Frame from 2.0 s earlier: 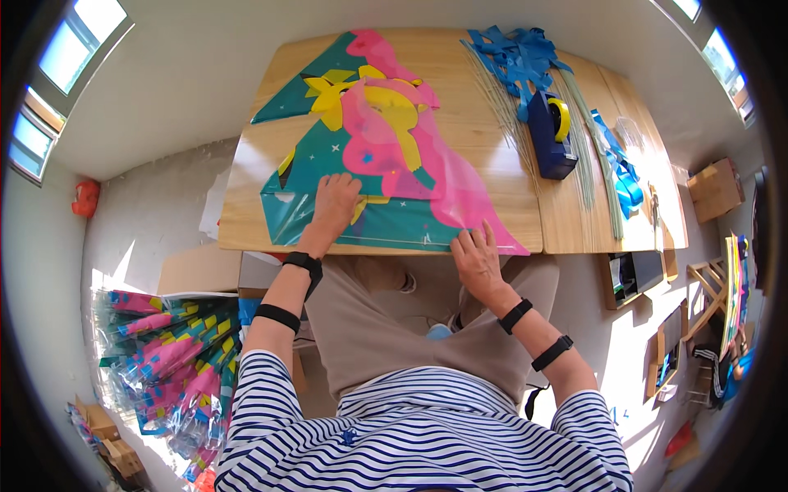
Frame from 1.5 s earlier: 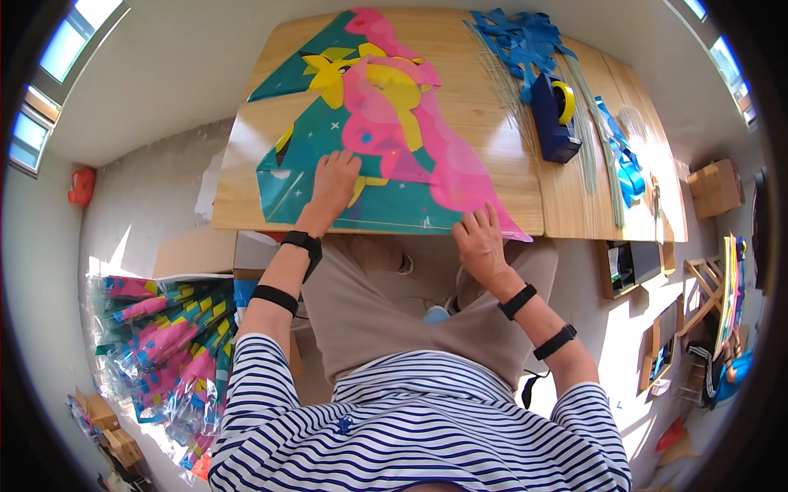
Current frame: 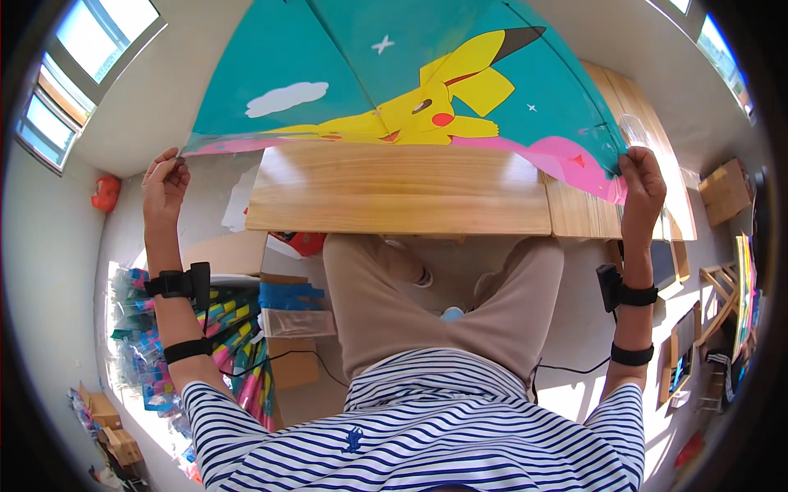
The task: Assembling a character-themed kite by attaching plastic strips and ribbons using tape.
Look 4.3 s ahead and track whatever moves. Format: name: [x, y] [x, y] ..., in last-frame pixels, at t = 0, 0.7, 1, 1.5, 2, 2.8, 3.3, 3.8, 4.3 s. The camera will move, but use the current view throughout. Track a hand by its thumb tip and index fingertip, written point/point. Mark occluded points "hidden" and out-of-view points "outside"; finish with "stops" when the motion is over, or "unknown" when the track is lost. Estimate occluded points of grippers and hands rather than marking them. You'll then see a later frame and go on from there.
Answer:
Pikachu kite sheet: [400, 92] [376, 156] [386, 155] [392, 157] [391, 164] [387, 146] stops
left hand: [171, 160]/[173, 148] [204, 123]/[205, 119] [242, 123]/[241, 121] [266, 124]/[264, 122] [360, 199]/[338, 172] [372, 209]/[358, 178] [393, 258]/[392, 227] [398, 271]/[398, 242] [402, 272]/[403, 244]
right hand: [624, 156]/[624, 155] [579, 108]/[581, 108] [554, 113]/[557, 111] [533, 108]/[534, 107] [480, 148]/[478, 130] [456, 162]/[462, 140] [602, 218]/[603, 211] [616, 215]/[614, 208] [621, 201]/[621, 199]

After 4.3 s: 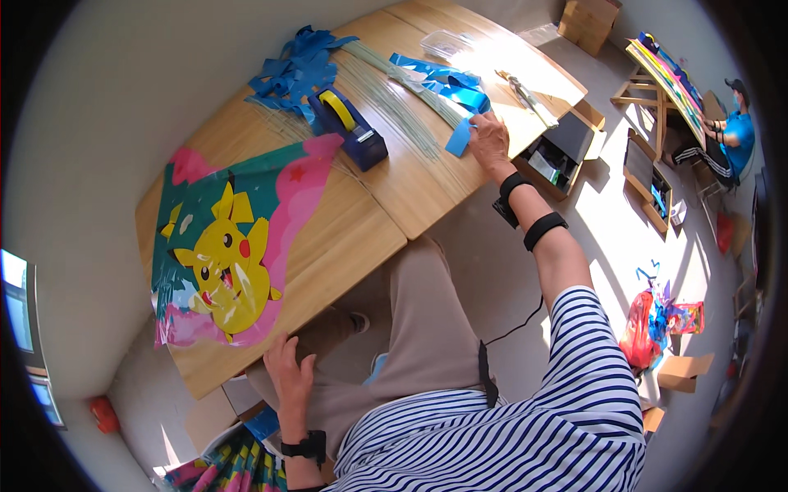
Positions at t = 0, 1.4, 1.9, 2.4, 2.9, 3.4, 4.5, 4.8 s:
long blue ribbon: [463, 96] [462, 93] [421, 93] [372, 253] [363, 322] [290, 377] [257, 403] [244, 386]
left hand: [312, 361]/[294, 340] [314, 355]/[302, 338] [317, 348]/[304, 330] [323, 346]/[298, 311] [222, 366]/[218, 358] [209, 364]/[208, 354] [139, 422]/[138, 411] [174, 405]/[176, 400]
right hand: [472, 128]/[471, 126] [478, 118]/[486, 115] [394, 143]/[396, 129] [309, 347]/[301, 344] [325, 380]/[311, 357] [318, 380]/[301, 356] [359, 347]/[351, 344] [343, 342]/[325, 334]

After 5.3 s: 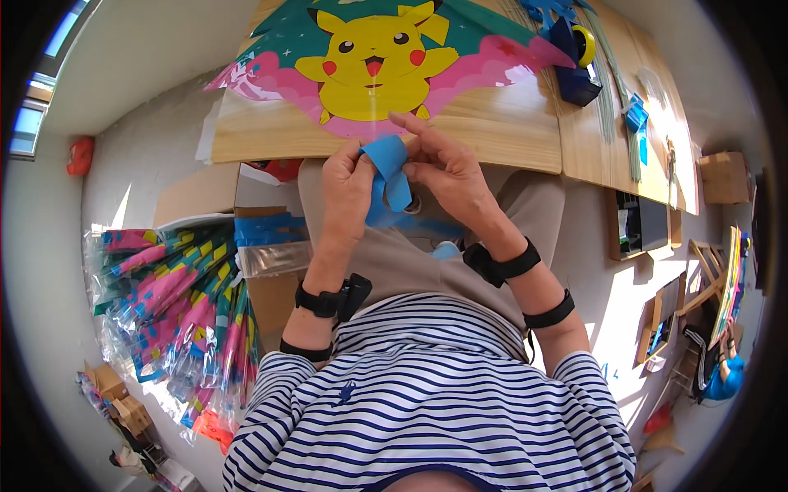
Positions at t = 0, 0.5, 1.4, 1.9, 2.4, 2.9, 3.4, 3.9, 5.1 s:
Pikachu kite sheet: [374, 59] [374, 59] [374, 59] [396, 62] [396, 59] [394, 59] [391, 55] stops
long blue ribbon: [389, 178] [394, 174] [395, 178] [388, 189] [427, 175] [418, 176] [393, 176] [395, 189] [401, 197]
left hand: [373, 148]/[380, 157] [397, 190]/[392, 193] [385, 192]/[375, 189] [395, 181]/[393, 188] [426, 208]/[421, 202] [374, 134]/[360, 107] [347, 126]/[344, 104] [392, 172]/[395, 148] [395, 181]/[395, 151]
right hand: [407, 170]/[393, 122] [420, 159]/[397, 121] [420, 126]/[429, 95] [439, 131]/[452, 128] [425, 145]/[410, 149] [411, 165]/[401, 163] [387, 170]/[383, 175] [389, 184]/[380, 181] [399, 202]/[404, 199]

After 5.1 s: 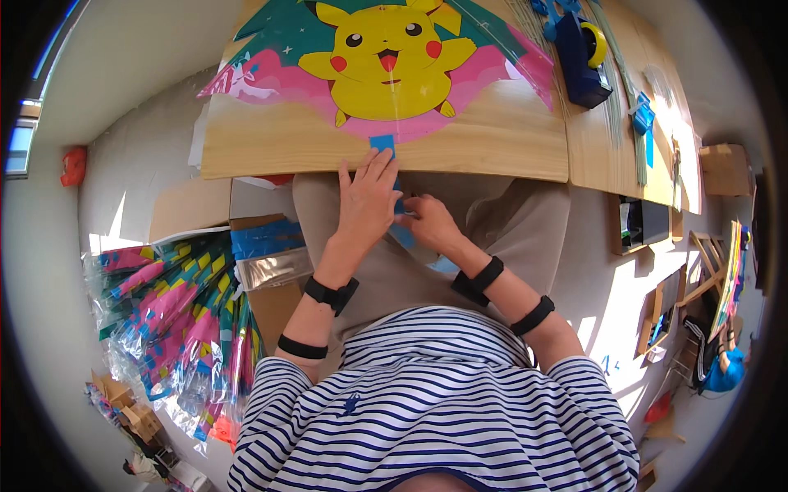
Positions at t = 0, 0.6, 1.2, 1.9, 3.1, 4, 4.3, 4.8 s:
long blue ribbon: [400, 209] [400, 196] [403, 198] hidden [404, 196] [405, 219] [387, 150] [386, 146]
piece of clear tape: hidden hidden hidden hidden [582, 99] [386, 125] [377, 135] [380, 137]
right hand: [399, 213]/[404, 208] [601, 74]/[599, 77] [601, 80]/[597, 80] [601, 101]/[593, 104] [586, 96]/[583, 98] [396, 124]/[398, 118] [380, 128]/[382, 127] [381, 128]/[382, 128]

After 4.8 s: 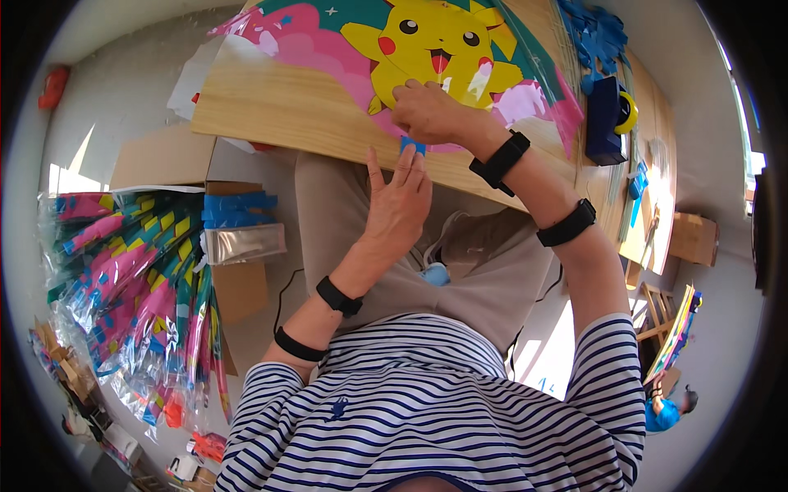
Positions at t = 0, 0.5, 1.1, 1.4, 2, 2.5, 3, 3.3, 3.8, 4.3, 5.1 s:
long blue ribbon: [412, 148] [412, 147] [414, 146] [415, 146] [414, 147] [413, 150] [412, 147] [407, 227] [416, 203] stops
left hand: [417, 203]/[422, 172] [423, 195]/[425, 182] [427, 204]/[427, 181] [427, 206]/[427, 181] [425, 209]/[426, 180] [420, 204]/[419, 167] [418, 202]/[418, 162] [414, 202]/[413, 162] [401, 200]/[402, 160] stops
right hand: [412, 127]/[413, 127] [410, 125]/[410, 126] [416, 112]/[418, 104] [420, 108]/[427, 101] [410, 135]/[417, 121] [407, 130]/[415, 118] [406, 107]/[415, 103] [511, 111]/[516, 113] [621, 139]/[614, 145] [623, 149]/[616, 146] [609, 167]/[599, 167]

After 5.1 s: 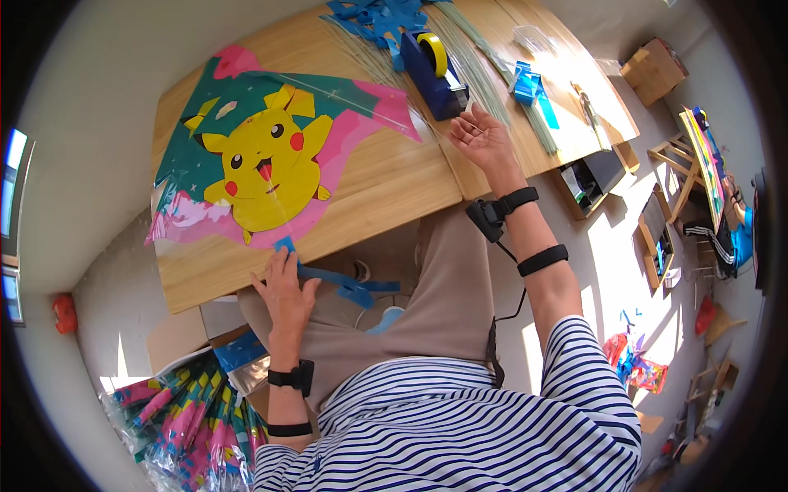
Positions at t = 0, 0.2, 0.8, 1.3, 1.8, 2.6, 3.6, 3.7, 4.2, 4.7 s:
long blue ribbon: [330, 278] [330, 277] [331, 290] [334, 299] [293, 246] [293, 245] [292, 246] [293, 246] [292, 247] [298, 252]
piece of clear tape: hidden [461, 106] [466, 118] [297, 220] [288, 235] stops
right hand: [475, 107]/[468, 115] [464, 104]/[463, 109] [465, 117]/[465, 120] [304, 212]/[305, 207] [292, 224]/[294, 224] [294, 224]/[294, 222] [295, 216]/[295, 211] [292, 213]/[292, 206] [296, 225]/[299, 215] [297, 233]/[303, 220]

